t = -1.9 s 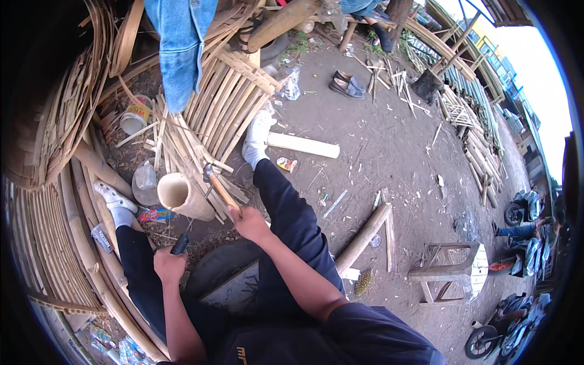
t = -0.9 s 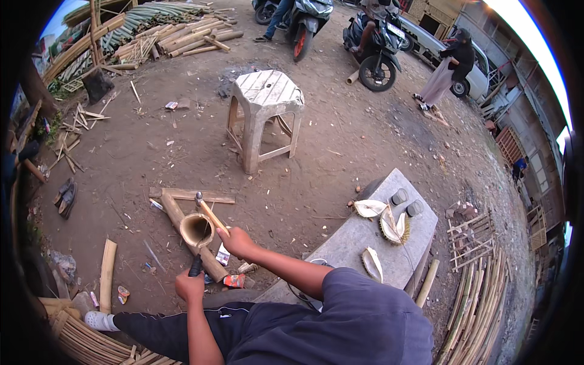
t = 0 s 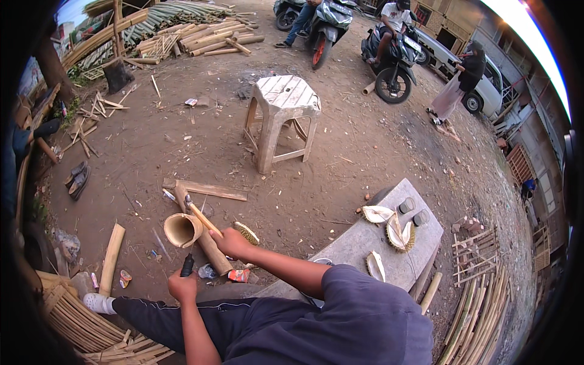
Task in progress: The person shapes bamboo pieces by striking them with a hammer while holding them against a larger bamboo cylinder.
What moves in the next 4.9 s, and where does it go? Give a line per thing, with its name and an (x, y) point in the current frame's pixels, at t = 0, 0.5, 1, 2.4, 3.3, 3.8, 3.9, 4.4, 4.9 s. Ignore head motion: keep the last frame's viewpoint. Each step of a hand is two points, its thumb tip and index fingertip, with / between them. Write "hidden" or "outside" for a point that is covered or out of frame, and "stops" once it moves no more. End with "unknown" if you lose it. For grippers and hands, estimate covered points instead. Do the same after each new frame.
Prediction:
hollow bamboo cylinder: (183, 231) (162, 222) (158, 221) (150, 232) (148, 234) (144, 236) (146, 235) (146, 237) (148, 240)
wooden-handled hammer: (202, 217) (193, 223) (191, 225) (178, 233) (171, 232) (168, 235) (171, 234) (208, 270) (151, 158)
black-handled knife: (189, 260) (165, 259) (156, 254) (158, 266) stops
left hand: (193, 273)/(186, 271) (167, 275)/(161, 274) (153, 272)/(148, 269) (159, 283)/(158, 282) stops
right hand: (210, 231)/(222, 247) (200, 235)/(212, 250) (196, 236)/(209, 250) (185, 240)/(198, 246) (178, 240)/(191, 247) (174, 242)/(186, 250) (174, 242)/(186, 250) (213, 277)/(214, 275) (160, 181)/(168, 192)

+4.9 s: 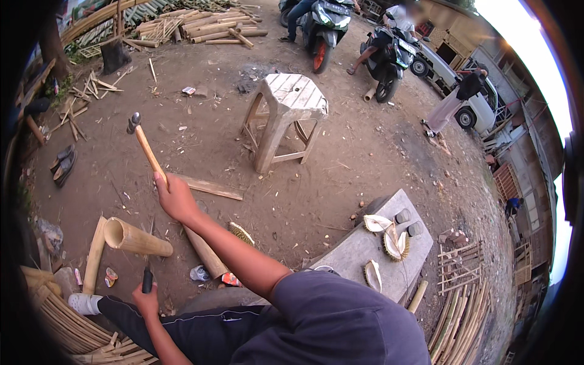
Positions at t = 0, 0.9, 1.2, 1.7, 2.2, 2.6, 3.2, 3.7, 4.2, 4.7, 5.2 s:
hollow bamboo cylinder: (137, 239) (135, 231) (131, 239) (129, 231) (139, 226) (168, 230) (138, 233) (141, 236) (125, 252) (136, 241) (143, 228)
wooden-handled hammer: (148, 151) (166, 134) (163, 217) (146, 170) (141, 157) (193, 235) (182, 135) (148, 179) (205, 280) (163, 180) (185, 206)
black-handled knife: (149, 268) (148, 272) (150, 271) (145, 266) (154, 267) (166, 264) (154, 267) (155, 269) (145, 279) (152, 272) (150, 266)
left hand: (153, 286)/(149, 286) (155, 284)/(148, 281) (156, 282)/(152, 276) (151, 281)/(148, 277) (158, 283)/(155, 277) (164, 287)/(162, 280) (159, 287)/(157, 285) (160, 287)/(158, 285) (154, 288)/(152, 290) (156, 290)/(153, 291) (155, 292)/(151, 287)
right hand: (156, 178)/(164, 191) (170, 170)/(173, 189) (176, 226)/(189, 234) (160, 192)/(171, 205) (157, 177)/(167, 192) (188, 236)/(200, 239) (177, 172)/(180, 189) (162, 196)/(177, 204) (214, 273)/(220, 270) (169, 205)/(175, 214) (195, 217)/(205, 229)

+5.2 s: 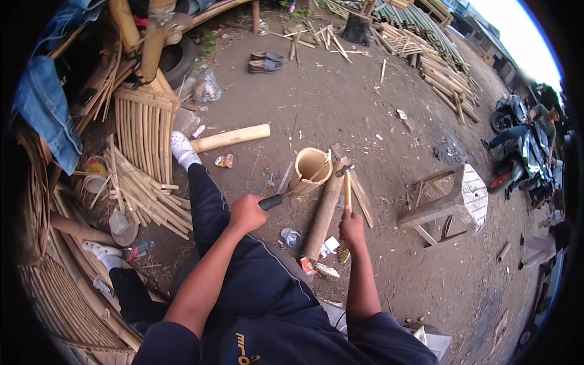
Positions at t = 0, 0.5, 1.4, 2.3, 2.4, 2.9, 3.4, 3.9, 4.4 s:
hollow bamboo cylinder: (310, 172) (157, 171) (132, 233) (137, 234) (138, 233) (131, 233) (130, 237) (135, 227) (144, 214)
wooden-handled hammer: (348, 192) (260, 163) (152, 215) (155, 221) (156, 222) (159, 222) (165, 217) (161, 247) (146, 240)
black-handled knife: (283, 196) (152, 217) (145, 264) (154, 267) (158, 267) (153, 265) (150, 266) (157, 261) (163, 256)
left hand: (263, 213)/(264, 207) (151, 246)/(147, 238) (150, 274)/(146, 275) (161, 278)/(159, 283) (166, 278)/(164, 283) (162, 274)/(161, 278) (157, 266)/(161, 273) (169, 269)/(169, 276) (169, 271)/(170, 271)
right hand: (346, 206)/(342, 220) (266, 179)/(269, 197) (160, 223)/(171, 231) (162, 228)/(171, 238) (162, 230)/(171, 240) (168, 230)/(177, 242) (173, 226)/(183, 238) (172, 254)/(187, 252) (159, 249)/(171, 246)

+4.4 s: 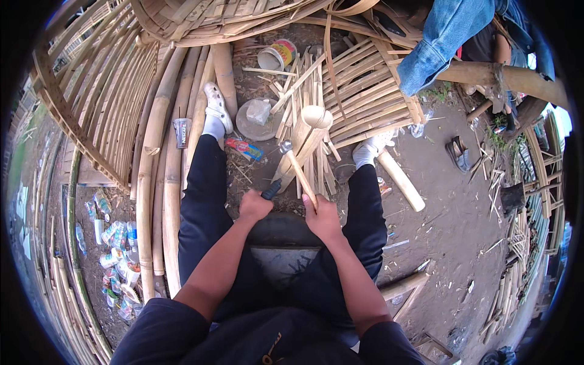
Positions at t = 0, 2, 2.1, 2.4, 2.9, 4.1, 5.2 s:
hollow bamboo cylinder: (304, 144) (239, 138) (237, 138) (283, 136) (294, 143) (267, 137) (268, 142)
wooden-handled hammer: (300, 175) (321, 172) (319, 172) (316, 169) (313, 168) (308, 164) (306, 166)
black-handled knife: (275, 187) (246, 169) (244, 169) (266, 172) (271, 174) (256, 174) (262, 177)
left hand: (265, 203)/(262, 201) (245, 187)/(241, 190) (244, 186)/(240, 189) (254, 187)/(246, 184) (255, 191)/(248, 188) (250, 188)/(247, 187) (258, 189)/(253, 188)
right hand: (304, 197)/(313, 206) (319, 190)/(320, 199) (319, 189)/(320, 199) (317, 187)/(319, 196) (314, 181)/(319, 192) stops

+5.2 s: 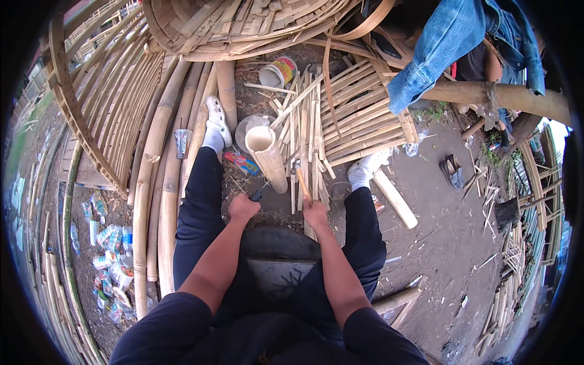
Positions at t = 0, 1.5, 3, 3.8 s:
hollow bamboo cylinder: (266, 158) (274, 158) (329, 232) (329, 232)
wooden-handled hammer: (302, 182) (354, 153) (352, 198) (375, 188)
black-handled knife: (259, 192) (269, 187) (318, 216) (318, 216)
left hand: (254, 203)/(249, 202) (248, 201)/(241, 199) (269, 201)/(273, 187) (268, 196)/(271, 189)
right hand: (306, 196)/(310, 207) (349, 168)/(342, 183) (357, 229)/(358, 224) (386, 212)/(370, 217)

